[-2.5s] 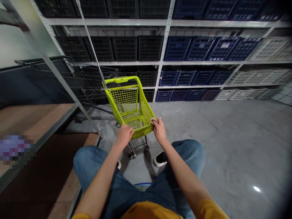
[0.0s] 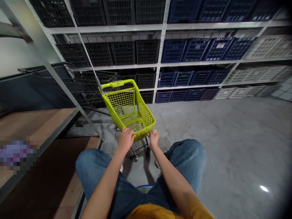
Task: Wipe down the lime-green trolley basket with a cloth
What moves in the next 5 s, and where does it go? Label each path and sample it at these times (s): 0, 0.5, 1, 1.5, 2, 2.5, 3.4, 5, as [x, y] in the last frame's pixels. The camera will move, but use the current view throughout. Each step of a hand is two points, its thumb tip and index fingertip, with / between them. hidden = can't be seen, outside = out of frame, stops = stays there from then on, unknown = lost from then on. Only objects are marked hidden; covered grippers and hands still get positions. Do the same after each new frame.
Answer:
lime-green shopping trolley: [129, 113] [128, 113] [129, 113] [129, 114] [129, 114] [130, 114] [129, 115] [119, 116]
small beige cloth: [151, 133] [152, 132] [148, 135] [151, 131] [160, 127] [162, 125] [154, 127] hidden
left hand: [134, 136]/[134, 136] [135, 136]/[134, 136] [136, 137]/[136, 135] [135, 137]/[138, 136] [134, 137]/[138, 135] [139, 137]/[142, 135] [138, 134]/[137, 131] [136, 135]/[136, 132]
right hand: [152, 131]/[152, 131] [151, 132]/[152, 132] [148, 135]/[148, 133] [148, 134]/[149, 132] [157, 130]/[159, 129] [159, 130]/[158, 128] [153, 134]/[151, 132] unknown

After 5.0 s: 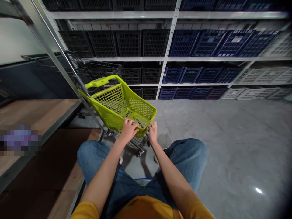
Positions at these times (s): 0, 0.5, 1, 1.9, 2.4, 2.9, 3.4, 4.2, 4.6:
small beige cloth: hidden [153, 122] [158, 116] [145, 128] [156, 111] [155, 114] [143, 133] [148, 128] [154, 126]
left hand: [138, 130]/[138, 126] [138, 132]/[137, 127] [136, 133]/[135, 129] [139, 130]/[139, 127] [140, 132]/[139, 128] [139, 132]/[139, 128] [137, 130]/[140, 127] [143, 126]/[145, 123] [144, 124]/[149, 121]

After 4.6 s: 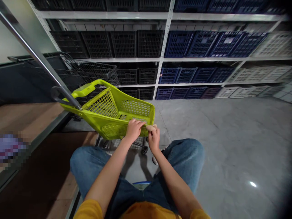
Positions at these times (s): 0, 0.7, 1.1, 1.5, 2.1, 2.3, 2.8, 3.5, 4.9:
lime-green shopping trolley: [113, 113] [112, 113] [110, 112] [111, 110] [113, 112] [117, 113] [123, 116] stops
small beige cloth: [151, 128] [153, 122] [148, 118] [150, 117] [137, 116] [150, 118] [151, 121] [155, 121] [167, 119]
left hand: [141, 126]/[146, 123] [138, 125]/[142, 120] [125, 120]/[128, 119] [128, 119]/[130, 118] [131, 118]/[133, 118] [136, 120]/[137, 120] [145, 122]/[144, 121] [140, 122]/[142, 120] [137, 122]/[136, 121]
right hand: [150, 133]/[147, 130] [154, 125]/[151, 124] [144, 123]/[139, 119] [151, 121]/[148, 119] [139, 122]/[135, 119] [152, 121]/[149, 119] [153, 124]/[150, 122] [157, 123]/[154, 122] [169, 123]/[166, 122]

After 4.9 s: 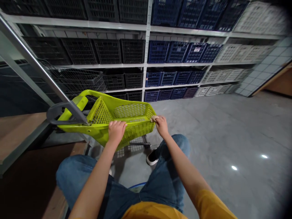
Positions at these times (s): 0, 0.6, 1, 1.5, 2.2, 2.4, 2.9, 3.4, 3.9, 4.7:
small beige cloth: [155, 119] [142, 124] [157, 121] [136, 123] [149, 121] [142, 123] [144, 122] [139, 124] [141, 121] [135, 122]
right hand: [157, 122]/[154, 122] [141, 127]/[140, 127] [156, 126]/[154, 125] [137, 126]/[135, 126] [153, 122]/[150, 121] [143, 124]/[141, 123] [148, 119]/[146, 118] [144, 122]/[143, 122] [143, 125]/[139, 125] [136, 127]/[133, 128]

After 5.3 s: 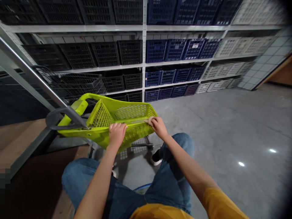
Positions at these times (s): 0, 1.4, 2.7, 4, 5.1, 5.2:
small beige cloth: [150, 120] [130, 129] [149, 120] [131, 134] [129, 128] [130, 127]
right hand: [152, 124]/[149, 123] [131, 131]/[129, 131] [149, 124]/[147, 120] [132, 140]/[129, 137] [132, 131]/[129, 128] [132, 133]/[128, 130]

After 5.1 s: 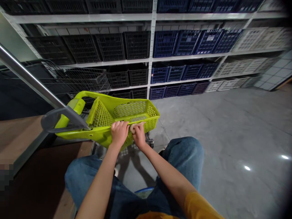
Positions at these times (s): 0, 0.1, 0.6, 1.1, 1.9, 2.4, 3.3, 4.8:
small beige cloth: [133, 128] [134, 128] [135, 127] [143, 133] [155, 117] [155, 136] [159, 125] [137, 121]
right hand: [136, 132]/[133, 129] [136, 134]/[132, 131] [138, 131]/[135, 127] [146, 135]/[143, 134] [155, 121]/[153, 118] [154, 135]/[153, 135] [159, 128]/[158, 126] [140, 125]/[134, 122]

